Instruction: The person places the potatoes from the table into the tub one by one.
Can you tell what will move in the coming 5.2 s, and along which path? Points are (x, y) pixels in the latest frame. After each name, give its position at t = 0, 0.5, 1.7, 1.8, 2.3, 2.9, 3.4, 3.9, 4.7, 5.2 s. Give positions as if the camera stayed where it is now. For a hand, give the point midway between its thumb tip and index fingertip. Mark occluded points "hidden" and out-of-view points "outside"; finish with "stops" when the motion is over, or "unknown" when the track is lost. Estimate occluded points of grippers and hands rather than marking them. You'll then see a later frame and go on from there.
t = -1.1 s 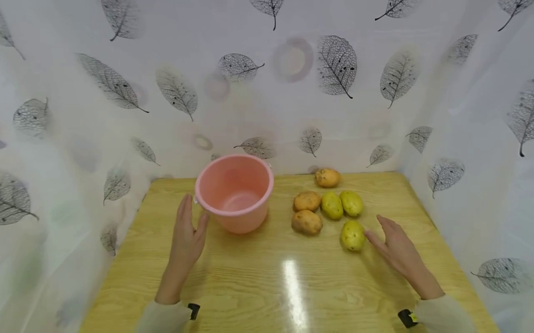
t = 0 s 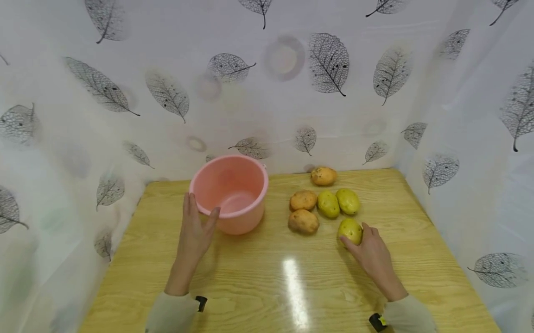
yellow-green potato: (350, 232) (350, 232) (349, 231) (349, 231) (348, 229) (346, 227) (346, 227) (347, 219) (324, 182) (303, 173)
right hand: (353, 231) (351, 233) (351, 232) (351, 232) (351, 233) (352, 230) (349, 228) (350, 221) (323, 183) (303, 176)

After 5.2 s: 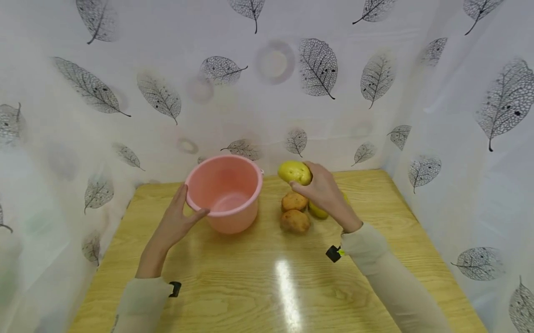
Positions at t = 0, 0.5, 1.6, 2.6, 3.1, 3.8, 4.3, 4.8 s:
yellow-green potato: (295, 173) (267, 170) (222, 186) (229, 201) (232, 208) stops
right hand: (294, 176) (267, 175) (223, 193) (222, 199) (231, 189) (283, 177) (303, 184) (304, 201)

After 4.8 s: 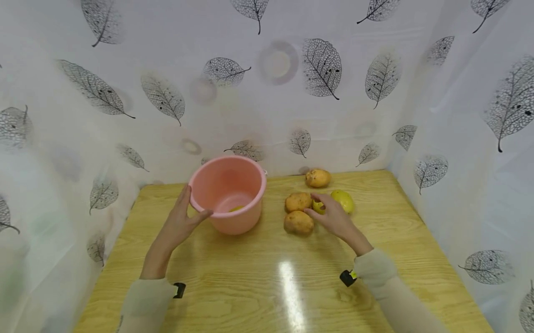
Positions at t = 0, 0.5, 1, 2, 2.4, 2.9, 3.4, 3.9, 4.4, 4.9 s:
brown potato: (299, 223) (299, 223) (296, 222) (296, 223) (297, 224) (300, 219) (304, 210) (308, 192) (306, 177) (300, 169)
right hand: (307, 202) (304, 216) (302, 220) (301, 223) (300, 224) (305, 220) (308, 210) (313, 191) (311, 176) (305, 169)

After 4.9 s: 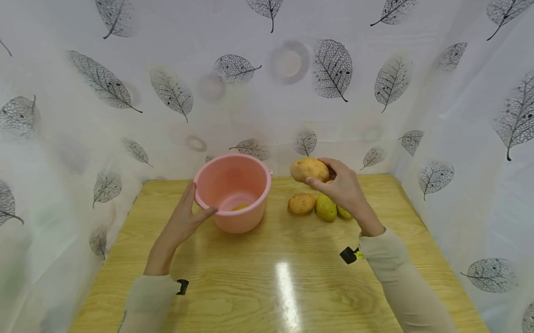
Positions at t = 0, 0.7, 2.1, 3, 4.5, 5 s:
brown potato: (310, 170) (273, 168) (221, 179) (240, 198) stops
right hand: (312, 170) (273, 168) (223, 183) (220, 180) (293, 166) (321, 167)

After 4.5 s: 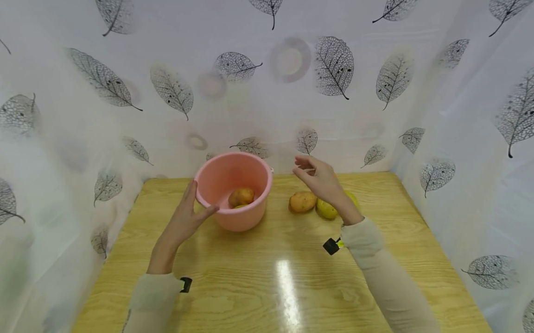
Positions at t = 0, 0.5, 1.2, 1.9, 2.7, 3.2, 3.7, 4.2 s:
right hand: (294, 164) (322, 165) (354, 177) (357, 194) (351, 205) (349, 205) stops

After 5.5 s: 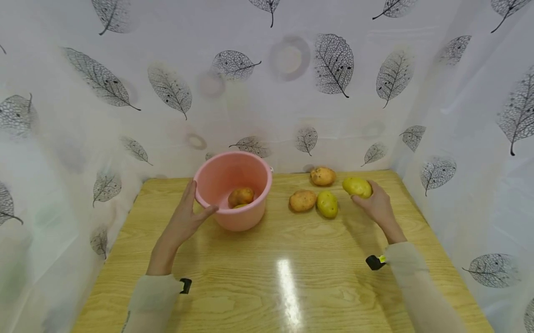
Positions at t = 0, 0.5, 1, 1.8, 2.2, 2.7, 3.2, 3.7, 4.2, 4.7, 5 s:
yellow-green potato: (357, 187) (363, 176) (368, 163) (365, 161) (339, 161) (302, 160) (272, 162) (241, 167) (218, 174) (217, 180) (219, 184)
right hand: (360, 189) (364, 178) (371, 165) (367, 162) (339, 163) (302, 163) (272, 165) (238, 170) (218, 180) (219, 185) (221, 190)

